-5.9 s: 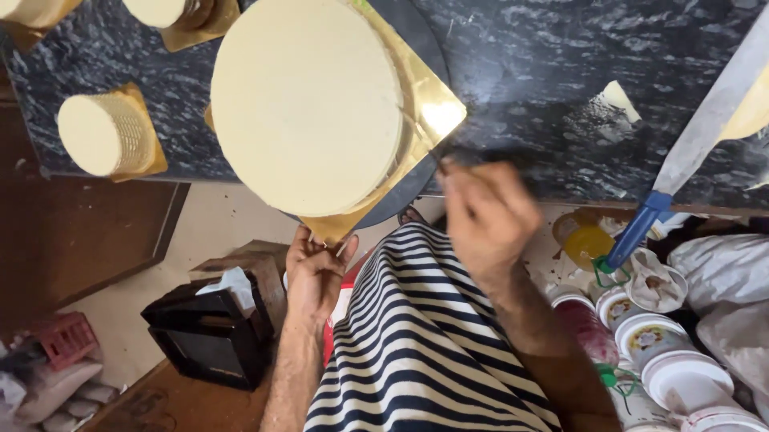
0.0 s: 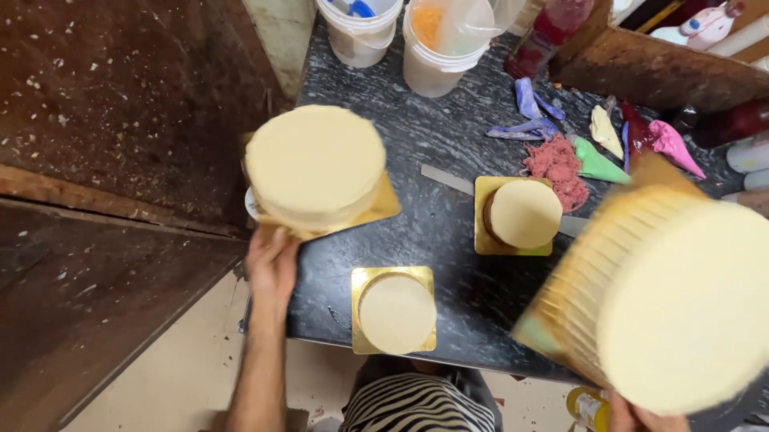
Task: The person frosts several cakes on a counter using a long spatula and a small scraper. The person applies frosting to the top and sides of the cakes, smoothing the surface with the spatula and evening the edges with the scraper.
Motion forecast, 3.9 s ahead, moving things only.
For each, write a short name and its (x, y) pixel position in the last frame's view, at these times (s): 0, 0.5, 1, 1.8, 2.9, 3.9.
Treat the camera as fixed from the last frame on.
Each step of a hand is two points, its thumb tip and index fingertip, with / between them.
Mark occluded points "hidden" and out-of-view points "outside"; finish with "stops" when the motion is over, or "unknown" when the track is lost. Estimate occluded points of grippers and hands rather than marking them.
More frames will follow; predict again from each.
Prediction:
large frosted cake with ridged sides on gold board: hidden (444, 159) (583, 324) stops
large smooth frosted cake on green-marked gold board: (316, 168) (385, 253) (492, 385) outside outside outside

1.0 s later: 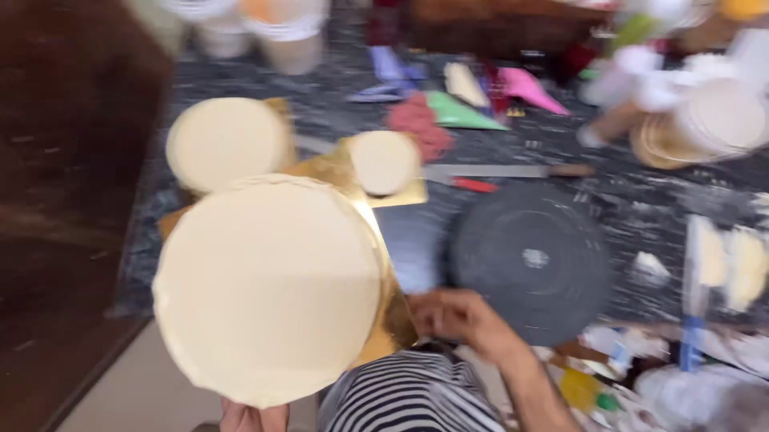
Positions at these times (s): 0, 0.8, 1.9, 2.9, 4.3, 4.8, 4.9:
large smooth frosted cake on green-marked gold board: (272, 288) (535, 291) (578, 290) stops
long spatula with blue handle: (694, 288) (694, 288) (711, 287) (736, 306) (737, 314) (745, 315) (759, 319)
left hand: (243, 397)/(234, 359) (475, 364)/(473, 351) (513, 310)/(537, 287) (511, 289)/(529, 284) (516, 285)/(527, 279) (528, 309)/(552, 294) (575, 356)/(597, 332)
right hand: (431, 328)/(412, 305) (646, 340)/(654, 338) (686, 362)/(699, 335) (702, 374)/(715, 349) (703, 378)/(715, 355) (706, 379)/(722, 356) (714, 381)/(729, 357)

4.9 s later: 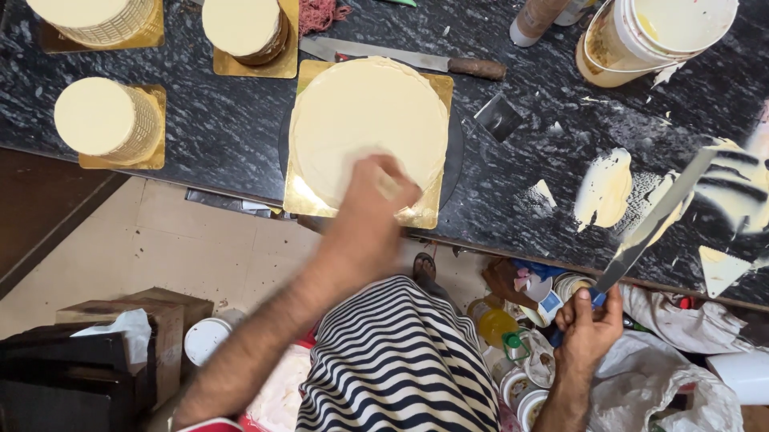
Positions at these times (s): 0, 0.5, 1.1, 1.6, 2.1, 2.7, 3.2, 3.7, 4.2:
long spatula with blue handle: (645, 234) (667, 215) (480, 150) (437, 157) (449, 186) (471, 178) (474, 173) (477, 176) (480, 200)
left hand: (389, 225)/(414, 203) (440, 256)/(432, 235) (293, 188)/(310, 178) (354, 237)/(355, 217) (368, 265)/(368, 224) (358, 252)/(348, 212) (317, 229)/(319, 200) (271, 146)/(284, 135) (317, 218)/(327, 188)
right hand: (579, 290)/(605, 271) (599, 288)/(608, 275) (495, 200)/(496, 168) (458, 215)/(455, 182) (469, 237)/(456, 187) (493, 239)/(491, 207) (492, 237)/(490, 203) (495, 236)/(493, 203) (485, 262)/(487, 210)

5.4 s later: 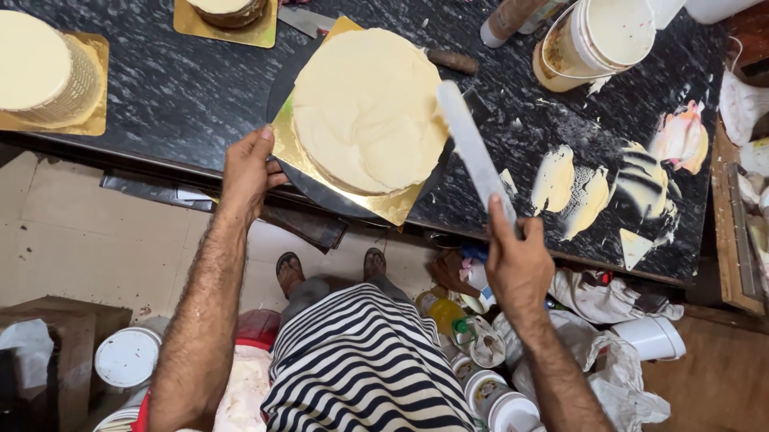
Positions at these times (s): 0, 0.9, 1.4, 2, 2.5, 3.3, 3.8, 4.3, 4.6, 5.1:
large smooth frosted cake on green-marked gold board: (367, 114) (376, 116) (380, 114) (383, 119) (383, 127) (381, 125) (344, 129) (317, 126) (325, 129) (352, 136)
long spatula with blue handle: (484, 175) (445, 159) (415, 173) (389, 184) (480, 129) (380, 215) (552, 224) (596, 243) (590, 246) (548, 203)
round dark cake turntable: (358, 128) (364, 134) (366, 125) (375, 131) (379, 137) stops
left hand: (266, 130)/(281, 131) (253, 120)/(276, 123) (352, 232)/(341, 199) (366, 267)/(368, 225) (304, 187)/(318, 178) (303, 187)/(316, 179) (288, 199)/(293, 190) (281, 195)/(280, 183) (286, 203)/(287, 192) (292, 211)/(299, 201)
right hand: (493, 228)/(496, 200) (466, 217)/(463, 185) (440, 241)/(440, 206) (411, 250)/(410, 213) (488, 190)/(490, 157) (419, 265)/(402, 228) (526, 249)/(534, 267) (566, 274)/(572, 262) (553, 271)/(564, 259) (514, 245)/(527, 227)

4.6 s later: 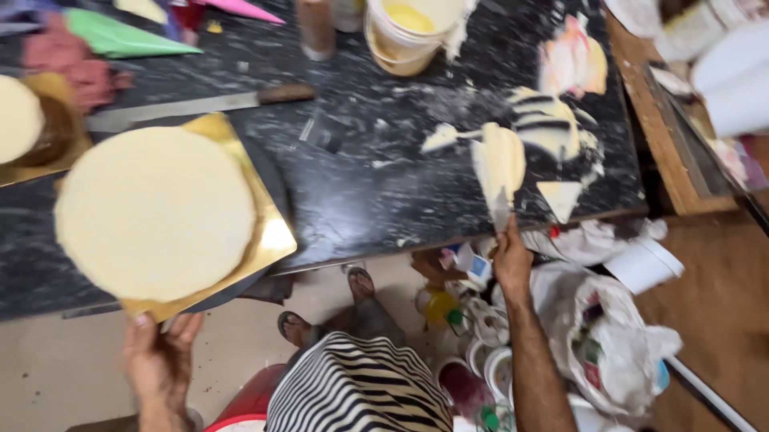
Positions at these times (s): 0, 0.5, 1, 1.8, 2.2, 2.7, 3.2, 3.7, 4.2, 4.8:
large smooth frosted cake on green-marked gold board: (159, 214) (196, 205) (180, 228) (184, 216) (179, 210) (188, 211) (193, 212) (196, 212) (198, 212) (202, 207)
long spatula with blue handle: (500, 206) (433, 184) (445, 190) stops
small dark rectangular scraper: (323, 133) (323, 133) (309, 145) (305, 214) (240, 242) (248, 237) (248, 235) (258, 232) (267, 233) (274, 232)
round dark cake turntable: (178, 211) (178, 211) (154, 249) (153, 241) (148, 236) (157, 236) (156, 234) (162, 232) (169, 228) (178, 221)
left hand: (139, 313)/(151, 293) (159, 313)/(173, 293) (179, 336)/(192, 310) (240, 362)/(228, 316) (199, 354)/(167, 309) (187, 353)/(137, 320) (196, 363)/(148, 320) (208, 362)/(167, 316) (208, 358)/(162, 317) (228, 358)/(194, 311)
right hand: (492, 234)/(501, 215) (432, 230)/(437, 206) (326, 161)/(354, 120) (352, 208)/(344, 185) (302, 241)/(278, 234) (303, 238)/(281, 228) (302, 238)/(282, 227) (308, 239)/(288, 226) (310, 239)/(292, 225) (317, 246)/(296, 227)

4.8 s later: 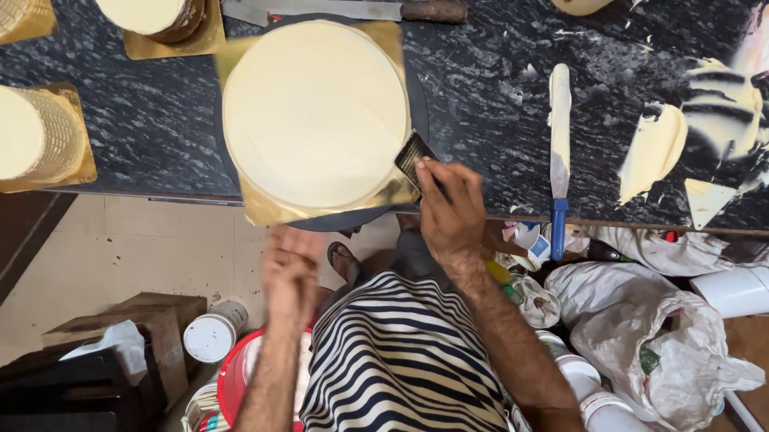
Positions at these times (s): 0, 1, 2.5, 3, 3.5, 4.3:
large smooth frosted cake on green-marked gold board: (316, 115) (320, 114) (329, 139) (240, 156) (265, 134) (270, 124)
small dark rectangular scraper: (418, 162) (409, 159) (498, 152) (478, 55) (478, 55) hidden
white triangular comb scraper: (705, 200) (705, 200) (705, 200) (649, 221) (564, 230) (384, 156)
round dark cake turntable: (322, 124) (327, 114) (360, 143) stops
left hand: (309, 269)/(285, 216) (348, 283)/(347, 229) (272, 223)/(281, 212) (209, 218)/(213, 200) (230, 224)/(237, 204) (198, 189)/(221, 174)
right hand: (431, 188)/(421, 162) (421, 193)/(416, 169) (509, 154)/(501, 159) (656, 239)/(651, 256) (559, 260)/(563, 245) (393, 191)/(398, 171)

